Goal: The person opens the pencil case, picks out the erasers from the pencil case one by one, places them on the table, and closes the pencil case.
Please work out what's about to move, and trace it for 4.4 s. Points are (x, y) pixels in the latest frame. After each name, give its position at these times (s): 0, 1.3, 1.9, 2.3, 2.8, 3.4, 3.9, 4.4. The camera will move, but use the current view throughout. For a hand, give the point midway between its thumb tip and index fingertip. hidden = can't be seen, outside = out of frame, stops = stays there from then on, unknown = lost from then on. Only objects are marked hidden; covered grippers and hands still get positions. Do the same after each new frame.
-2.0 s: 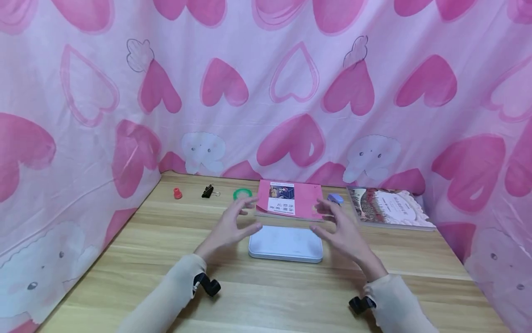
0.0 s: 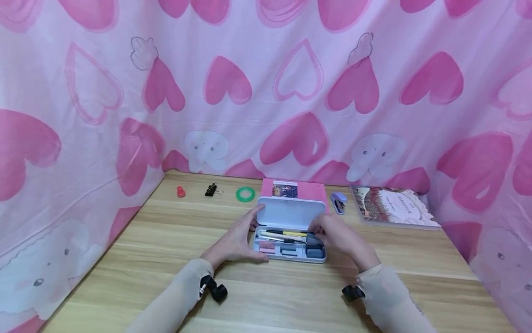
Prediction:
gray eraser: (314, 241) (314, 241) (314, 241) (315, 246) (331, 229) (370, 251) (374, 251) (374, 251)
right hand: (314, 236) (370, 240) (365, 236) (318, 240) (335, 231) (377, 255) (367, 245) (315, 245)

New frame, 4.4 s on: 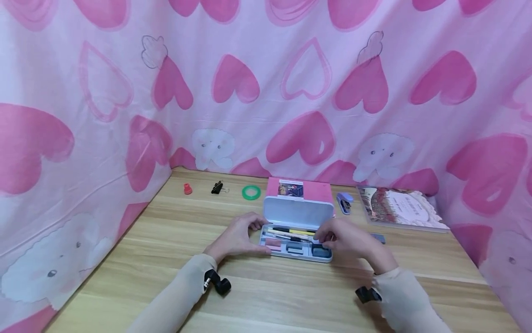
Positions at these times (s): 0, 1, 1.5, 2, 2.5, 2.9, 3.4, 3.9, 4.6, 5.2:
black eraser: (322, 251) (351, 221) (348, 233) stops
rounded gray eraser: hidden (320, 251) (320, 251) (320, 251) (318, 251) (320, 250) (321, 244) (345, 241) (349, 248) (355, 249)
right hand: (321, 244) (356, 225) (351, 236) (337, 230) (317, 253) (320, 255) (321, 247) (347, 244) (348, 247) (294, 244)

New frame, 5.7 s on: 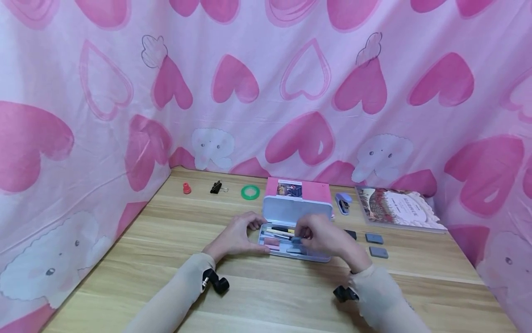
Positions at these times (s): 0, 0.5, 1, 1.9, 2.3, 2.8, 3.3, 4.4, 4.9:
blue-gray eraser: (297, 240) (357, 240) (383, 264) (384, 272) stops
light gray rectangular eraser: (293, 251) (293, 251) (293, 251) (293, 251) (293, 249) (295, 245) (350, 240) (389, 290) (389, 290)
right hand: (301, 241) (360, 244) (384, 270) (334, 243) (294, 249) (297, 246) (352, 245) (385, 280) (313, 234)

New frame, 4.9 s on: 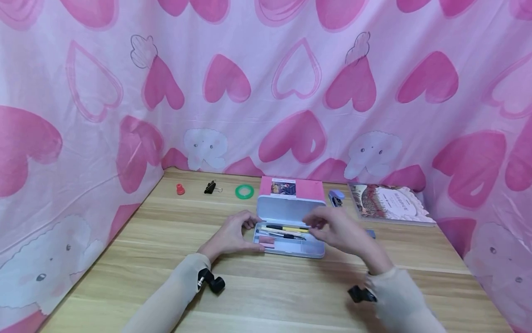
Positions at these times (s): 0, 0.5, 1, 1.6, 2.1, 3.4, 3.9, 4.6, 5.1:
pink eraser: (267, 240) (265, 240) (265, 240) (314, 220) (345, 247) hidden (346, 261) stops
lilac-pink eraser: (269, 245) (269, 245) (269, 245) (269, 245) (269, 245) (269, 245) (266, 244) (295, 233) (342, 251)
right hand: (307, 230) (264, 242) (264, 242) (316, 224) (348, 252) (287, 234) (262, 245) (294, 236) (342, 256)

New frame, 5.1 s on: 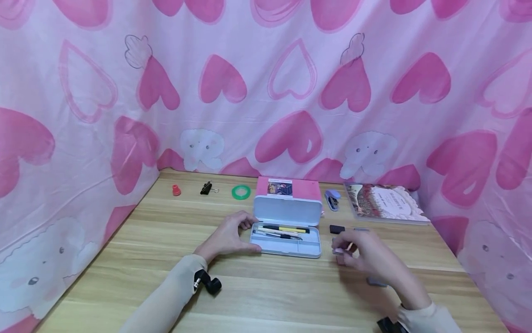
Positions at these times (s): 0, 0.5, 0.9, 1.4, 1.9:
lilac-pink eraser: (338, 251) (347, 278) (349, 280) (351, 281) hidden
left hand: (260, 238) (260, 238) (260, 238) (259, 238) (257, 220)
right hand: (338, 255) (350, 284) (350, 287) (329, 218) (314, 212)

